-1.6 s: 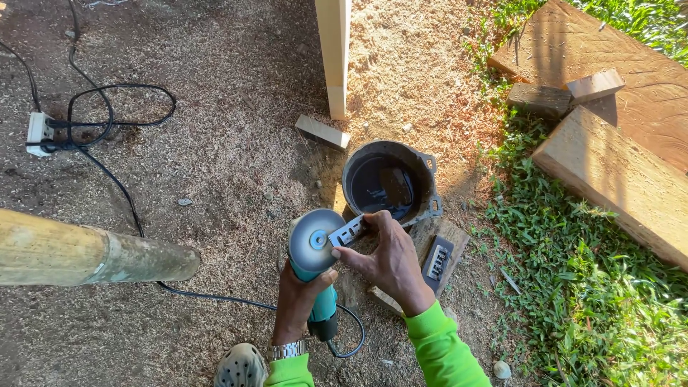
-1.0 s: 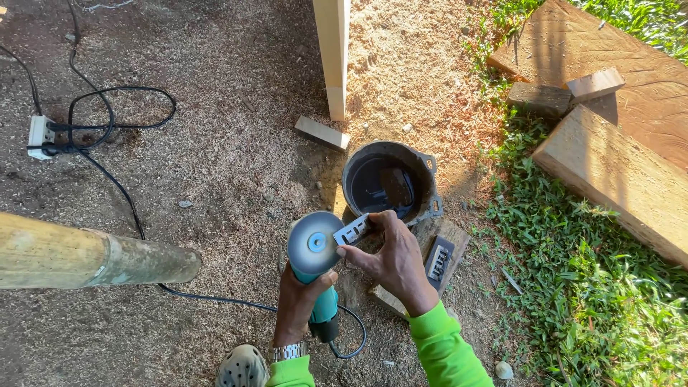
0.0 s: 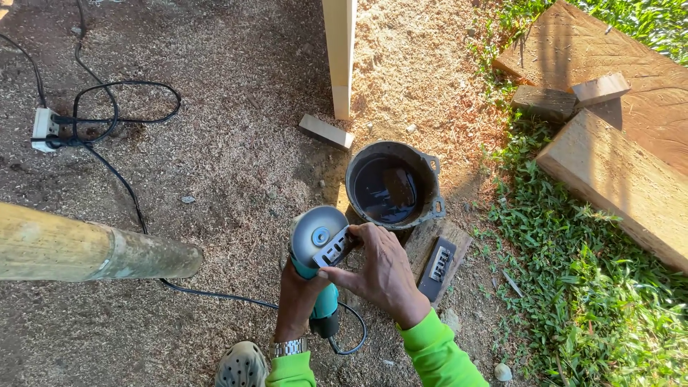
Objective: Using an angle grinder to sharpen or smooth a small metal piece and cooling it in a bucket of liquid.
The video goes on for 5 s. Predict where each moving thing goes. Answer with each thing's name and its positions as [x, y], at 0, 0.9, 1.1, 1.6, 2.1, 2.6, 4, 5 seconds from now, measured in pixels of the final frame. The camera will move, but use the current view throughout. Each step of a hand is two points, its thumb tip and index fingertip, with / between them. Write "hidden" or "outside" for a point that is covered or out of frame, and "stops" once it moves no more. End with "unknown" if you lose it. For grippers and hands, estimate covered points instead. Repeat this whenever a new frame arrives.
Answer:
small slotted metal piece: [334, 248] [341, 245] [341, 245] [344, 242] [349, 238] [354, 234] [338, 248] [338, 247]
right hand: [323, 275]/[355, 231] [328, 271]/[358, 228] [328, 270]/[359, 227] [332, 266]/[363, 227] [338, 261]/[369, 224] [342, 257]/[373, 219] [327, 275]/[357, 228] [327, 274]/[359, 228]

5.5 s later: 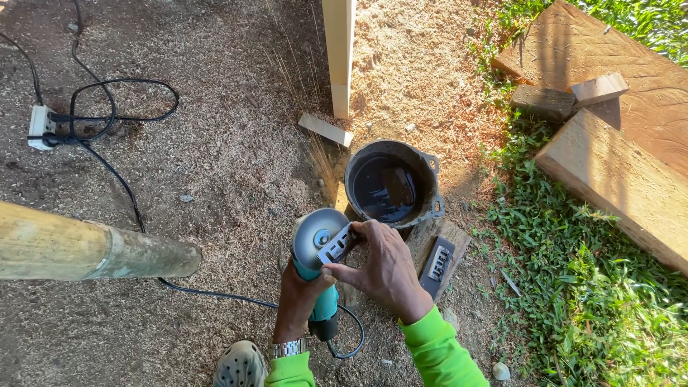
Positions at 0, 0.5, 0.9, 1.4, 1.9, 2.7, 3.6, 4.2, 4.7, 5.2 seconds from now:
small slotted metal piece: [338, 245] [340, 243] [342, 242] [346, 239] [351, 235] [361, 228] [335, 249] [337, 247] [340, 245] [346, 241]
right hand: [327, 272]/[356, 226] [328, 268]/[357, 228] [331, 266]/[361, 227] [335, 262]/[366, 226] [339, 259]/[370, 223] [347, 251]/[379, 216] [325, 276]/[356, 229] [326, 275]/[356, 229] [328, 271]/[358, 228] [335, 266]/[365, 226]

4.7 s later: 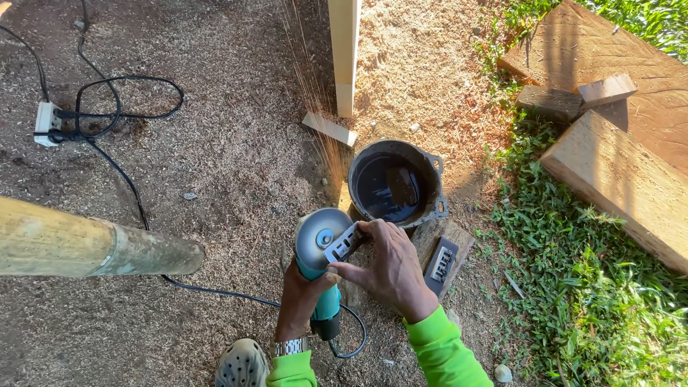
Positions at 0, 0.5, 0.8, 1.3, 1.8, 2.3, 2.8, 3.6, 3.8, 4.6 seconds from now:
teal angle grinder: [324, 267] [324, 269] [323, 267] [312, 266] [317, 266] [318, 266] [319, 266] [310, 270] [302, 268] [312, 265]
small slotted metal piece: [344, 243] [350, 239] [356, 233] [418, 222] [415, 227] [413, 229] [409, 227] [387, 201] hidden hidden
left hand: [334, 276]/[327, 253] [338, 274]/[329, 249] [336, 275]/[331, 253] [331, 273]/[323, 249] [335, 273]/[327, 250] [336, 273]/[328, 250] [338, 273]/[332, 253] [325, 273]/[324, 255] [320, 270]/[316, 253] [329, 269]/[329, 254]
right hand: [332, 269]/[363, 227] [338, 264]/[369, 224] [344, 257]/[375, 220] [452, 219]/[399, 219] [441, 222]/[394, 225] [436, 222]/[402, 228] [430, 220]/[402, 221] [381, 209]/[382, 188] [387, 208]/[381, 190] [398, 184]/[400, 177]

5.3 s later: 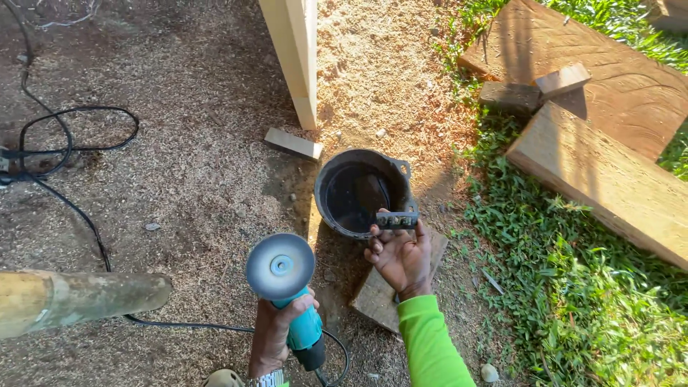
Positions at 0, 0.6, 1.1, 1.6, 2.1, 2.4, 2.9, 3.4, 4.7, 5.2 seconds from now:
teal angle grinder: [290, 295] [275, 315] [282, 317] [286, 319] [284, 311] [294, 307] [312, 287] [303, 283] stops
small slotted metal piece: [397, 220] [382, 222] [384, 227] [386, 230] [386, 224] [397, 229] [374, 242] [316, 268] [317, 266] [321, 263]
left hand: [306, 300]/[301, 276] [296, 318]/[287, 298] [300, 320]/[293, 300] [305, 323]/[300, 300] [307, 314]/[300, 288] [315, 312]/[309, 283] [327, 293]/[316, 268] [314, 285]/[303, 267] stops
right hand: [420, 219]/[383, 211] [404, 221]/[375, 213] [407, 225]/[384, 220] [409, 227]/[383, 217] [413, 225]/[386, 212] [424, 228]/[387, 212] [385, 262]/[371, 220] [307, 300]/[335, 246] [308, 299]/[337, 247] [313, 294]/[340, 246]

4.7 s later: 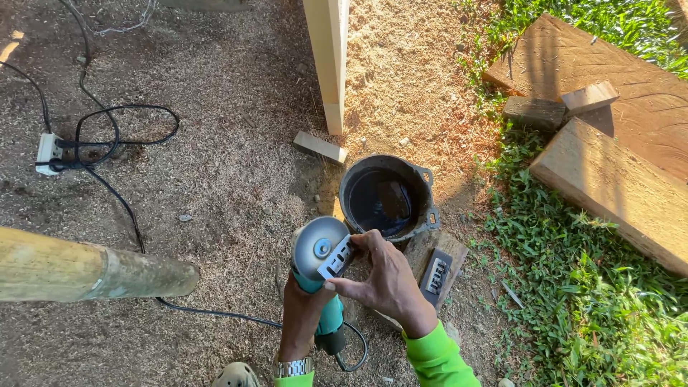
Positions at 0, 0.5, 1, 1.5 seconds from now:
small slotted metal piece: [338, 258] [341, 256] [345, 251] [355, 245]
right hand: [328, 288]/[356, 242] [332, 284]/[360, 240] [336, 278]/[364, 236] [344, 270]/[372, 232]

